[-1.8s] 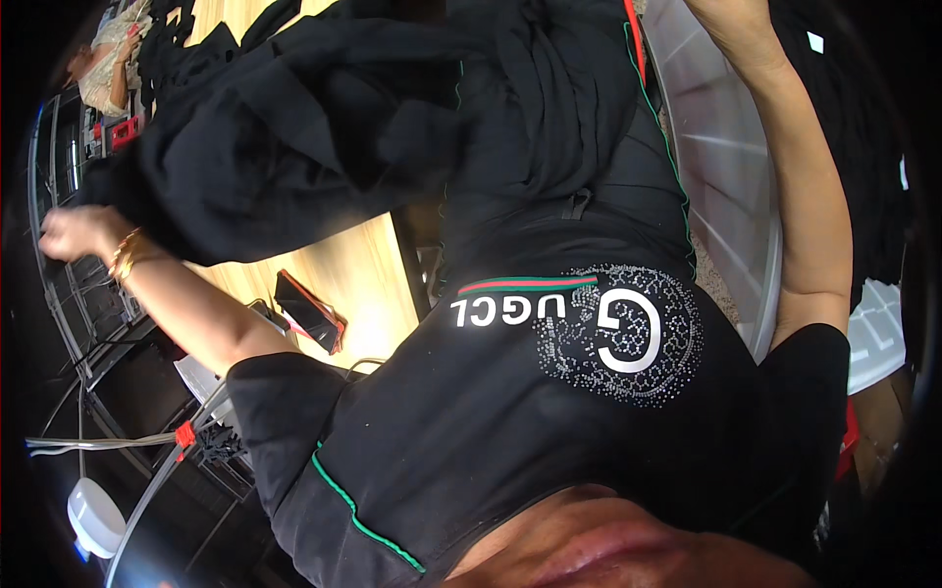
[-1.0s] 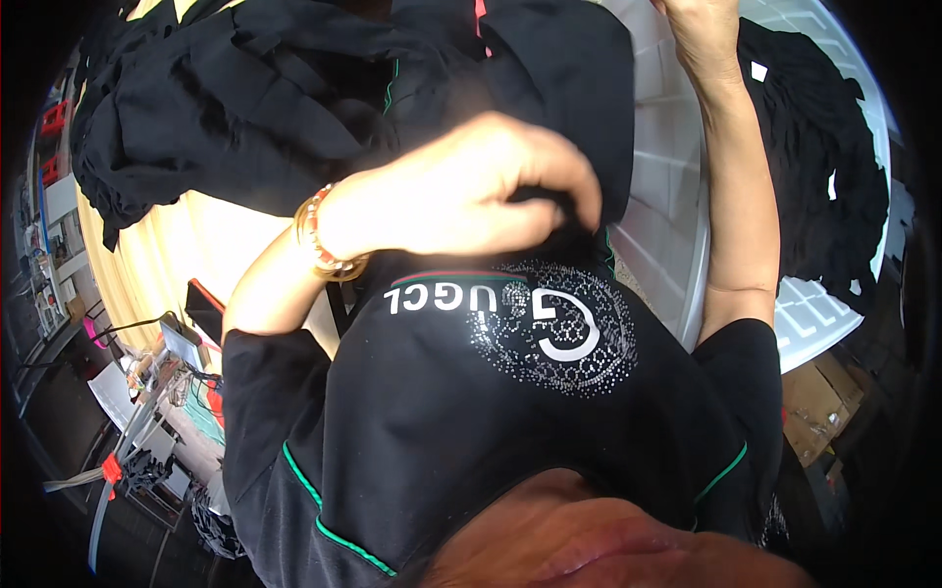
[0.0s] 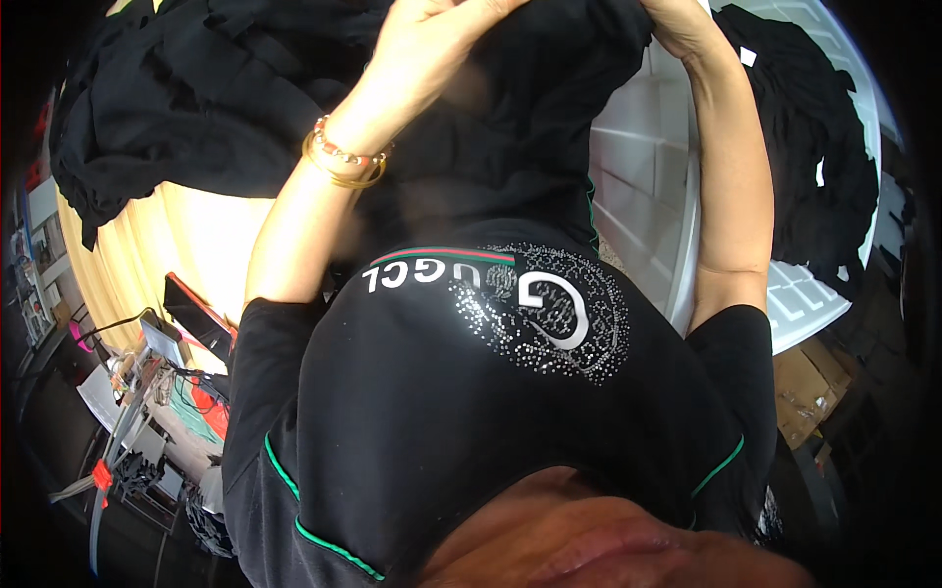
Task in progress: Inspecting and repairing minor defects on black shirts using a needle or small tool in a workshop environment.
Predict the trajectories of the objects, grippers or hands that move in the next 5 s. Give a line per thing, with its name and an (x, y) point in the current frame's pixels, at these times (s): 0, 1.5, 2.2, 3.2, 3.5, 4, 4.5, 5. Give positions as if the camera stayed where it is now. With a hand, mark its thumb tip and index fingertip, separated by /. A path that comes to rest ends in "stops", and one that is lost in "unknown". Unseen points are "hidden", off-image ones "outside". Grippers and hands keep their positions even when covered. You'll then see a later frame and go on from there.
small thread snips: hidden (578, 110) (540, 97) outside outside outside outside outside
black shirt: (508, 103) (393, 125) (465, 164) (438, 85) (434, 87) (464, 91) (436, 88) (435, 98)
left hand: outside (243, 75)/(256, 28) (492, 112)/(524, 90) outside outside (466, 8)/(477, 2) outside outside
right hand: outside (573, 155)/(597, 121) (548, 124)/(534, 101) (627, 11)/outside (593, 5)/outside outside (525, 3)/outside outside

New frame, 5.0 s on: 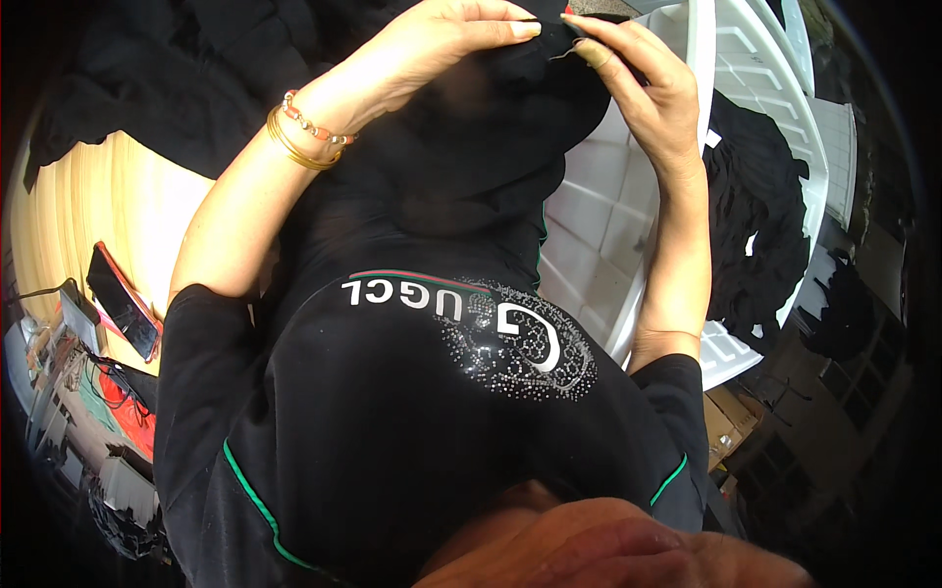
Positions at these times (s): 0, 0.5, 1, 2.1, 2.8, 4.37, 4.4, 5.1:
small thread snips: (580, 34) (674, 54) (570, 47) (658, 45) (550, 59) (641, 34) (639, 34) (643, 41)
black shirt: (478, 132) (489, 124) (481, 126) (484, 138) (476, 149) outside outside hidden
left hand: (529, 29)/(539, 42) (522, 35)/(528, 45) (525, 41)/(533, 51) (516, 75)/(514, 64) (503, 59)/(512, 59) (227, 29)/outside (231, 37)/outside unknown
right hand: (576, 50)/(569, 11) (646, 38)/(644, 27) (570, 67)/(560, 23) (632, 47)/(627, 29) (558, 79)/(545, 42) (612, 33)/(620, 5) (612, 34)/(620, 7) (633, 51)/(638, 26)

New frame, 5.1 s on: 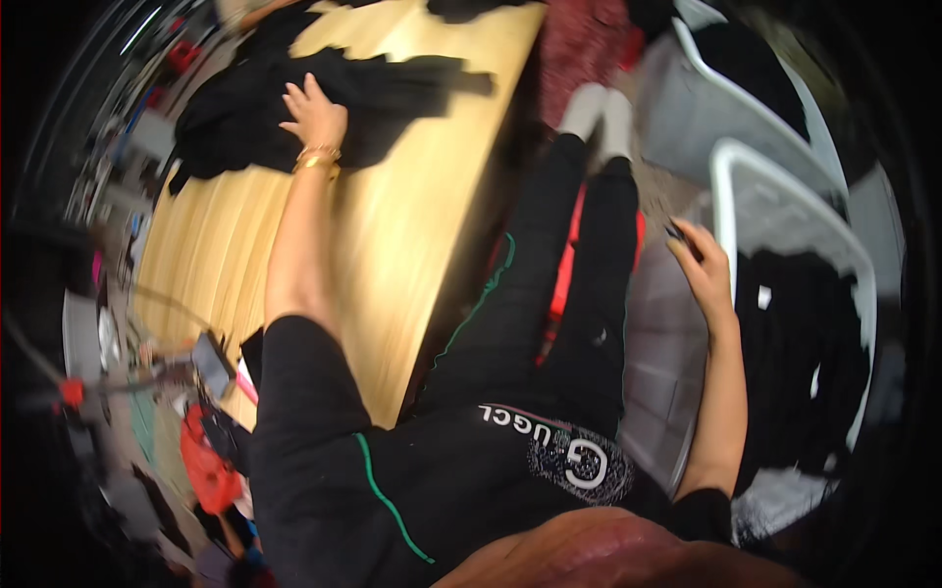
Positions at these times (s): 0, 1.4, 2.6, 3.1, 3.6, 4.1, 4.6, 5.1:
black shirt: hidden hidden (663, 350) (689, 401) (737, 336) (717, 261) (596, 251) (539, 290)
left hand: (326, 104)/(306, 76) (483, 222)/(488, 186) (495, 233)/(496, 200) (504, 234)/(506, 205) (604, 260)/(617, 213) (701, 310)/(715, 247) (374, 179)/(390, 151) (345, 296)/(358, 294)
right hand: (671, 245)/(672, 222) (760, 393)/(770, 398) (680, 342)/(688, 319) (778, 331)/(778, 327) (747, 356)/(747, 326) (777, 332)/(768, 270) (755, 327)/(772, 322) (705, 322)/(728, 317)

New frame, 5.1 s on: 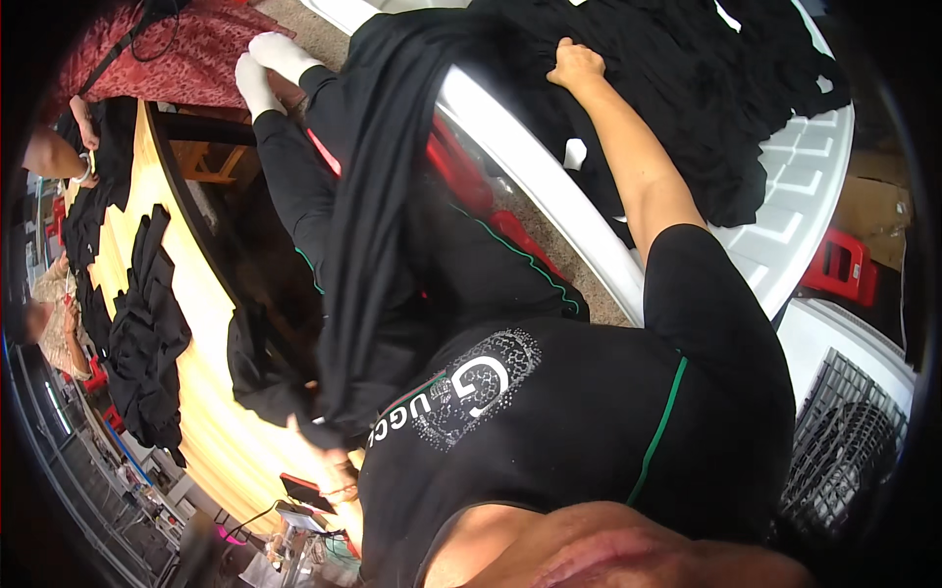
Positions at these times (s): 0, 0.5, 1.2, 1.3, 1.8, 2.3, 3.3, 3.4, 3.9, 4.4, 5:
small thread snips: hidden (616, 76) (459, 208) (424, 242) (272, 413) (333, 234) hidden hidden hidden hidden hidden
black shirt: (368, 243) (407, 206) (345, 220) (333, 225) hidden hidden hidden hidden hidden hidden hidden
black shirt: (581, 96) (615, 126) (622, 90) (546, 93) (305, 238) (378, 225) (378, 225) (378, 225) (378, 225) hidden hidden
black shirt: hidden hidden hidden hidden hidden hidden (663, 125) (665, 131) (641, 172) (238, 306) (368, 229)
left hand: (281, 407)/(289, 392) (317, 302)/(320, 280) (338, 249)/(332, 207) (308, 262)/(311, 227) (253, 299)/(267, 275) (229, 281)/(208, 250) (388, 192)/(351, 182) (389, 191)/(352, 178) (390, 186)/(345, 167) (247, 280)/(256, 229) (370, 315)/(380, 293)
right hand: (549, 76)/(567, 47) (599, 99)/(586, 96) (593, 25)/(544, 18) (323, 66)/(340, 23) (308, 452)/(280, 414) (332, 317)/(316, 250) (663, 101)/(677, 80) (668, 118)/(670, 104) (624, 167)/(609, 146) (117, 357)/(171, 260) (600, 111)/(637, 114)

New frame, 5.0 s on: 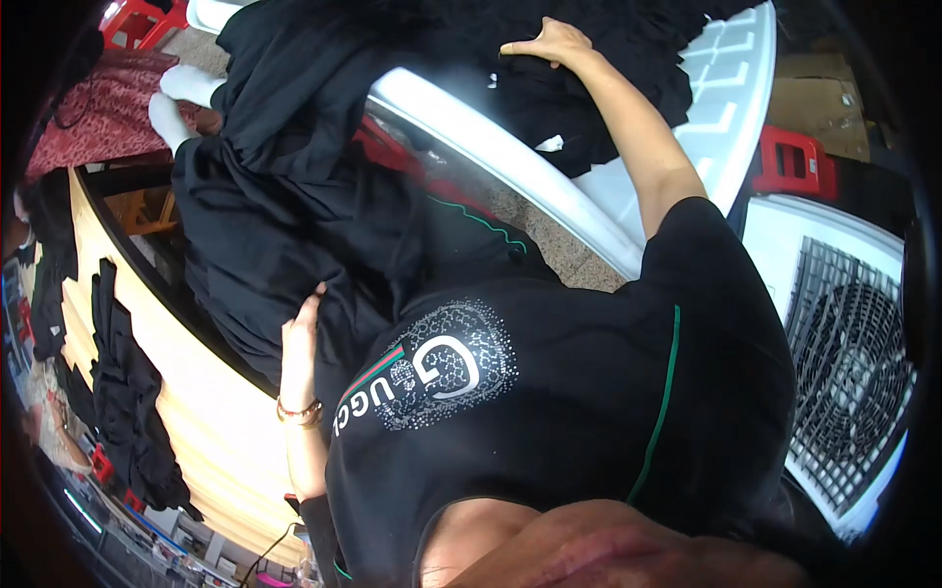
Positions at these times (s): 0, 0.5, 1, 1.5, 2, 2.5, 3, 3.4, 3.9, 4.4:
small thread snips: hidden hidden hidden hidden (331, 358) (338, 291) (356, 196) (382, 105) (230, 212) (307, 90)
black shirt: (294, 220) (283, 217) (243, 250) hidden hidden hidden hidden hidden hidden hidden
black shirt: (552, 88) (546, 84) (538, 27) (208, 257) (259, 243) (267, 215) (191, 302) (259, 332) (277, 309) (285, 267)
left hand: (315, 304)/(321, 281) (335, 300)/(337, 295) (291, 332)/(288, 304) (157, 275)/(194, 231) (223, 315)/(214, 281) (210, 265)/(183, 248) (177, 399)/(152, 365) (177, 366)/(173, 346) (189, 300)/(186, 270) (189, 272)/(203, 246)
right hand: (504, 54)/(544, 50) (524, 55)/(520, 56) outside (225, 326)/(225, 277) (338, 377)/(301, 347) (233, 94)/(247, 31) outside (395, 140)/(373, 142) (239, 251)/(228, 213) (311, 115)/(307, 107)

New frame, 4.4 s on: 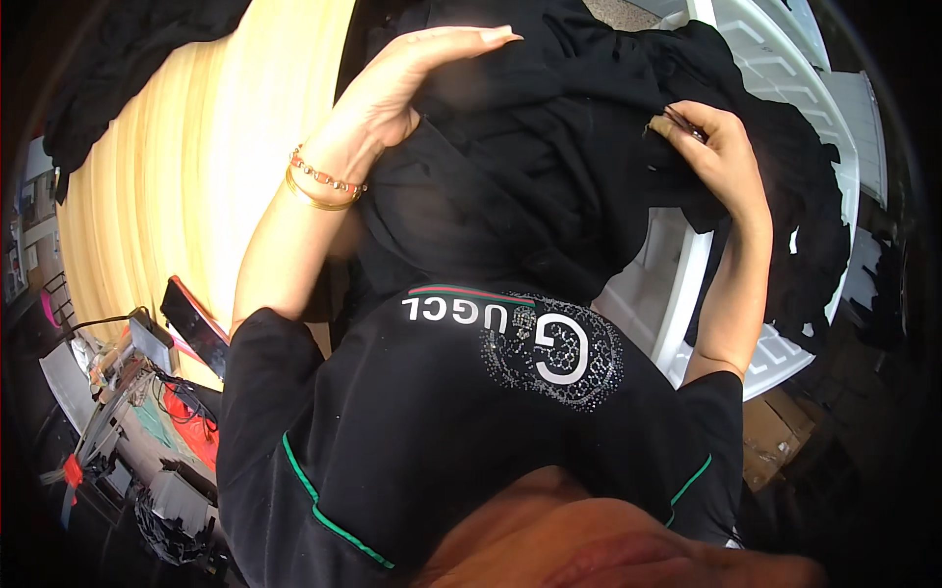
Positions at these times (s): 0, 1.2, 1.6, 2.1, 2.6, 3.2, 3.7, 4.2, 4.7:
small thread snips: (683, 123) (561, 45) (554, 44) (591, 24) (549, 56) (547, 47) (511, 73) (488, 103) hidden
black shirt: (523, 154) (511, 146) (506, 150) (504, 149) (487, 160) (486, 173) (476, 186) (477, 203) (515, 130)
left hand: (484, 34)/(506, 41) (490, 50)/(501, 34) (480, 57)/(491, 34) (483, 44)/(499, 29) (475, 49)/(484, 17) (490, 71)/(497, 2) (417, 104)/(409, 42) (445, 88)/(428, 22) (446, 199)/(465, 163)
right hand: (663, 132)/(662, 121) (567, 62)/(549, 21) (568, 68)/(548, 33) (588, 39)/(577, 10) (554, 66)/(535, 31) (558, 73)/(538, 33) (528, 89)/(511, 42) (508, 118)/(485, 71) (630, 48)/(623, 10)

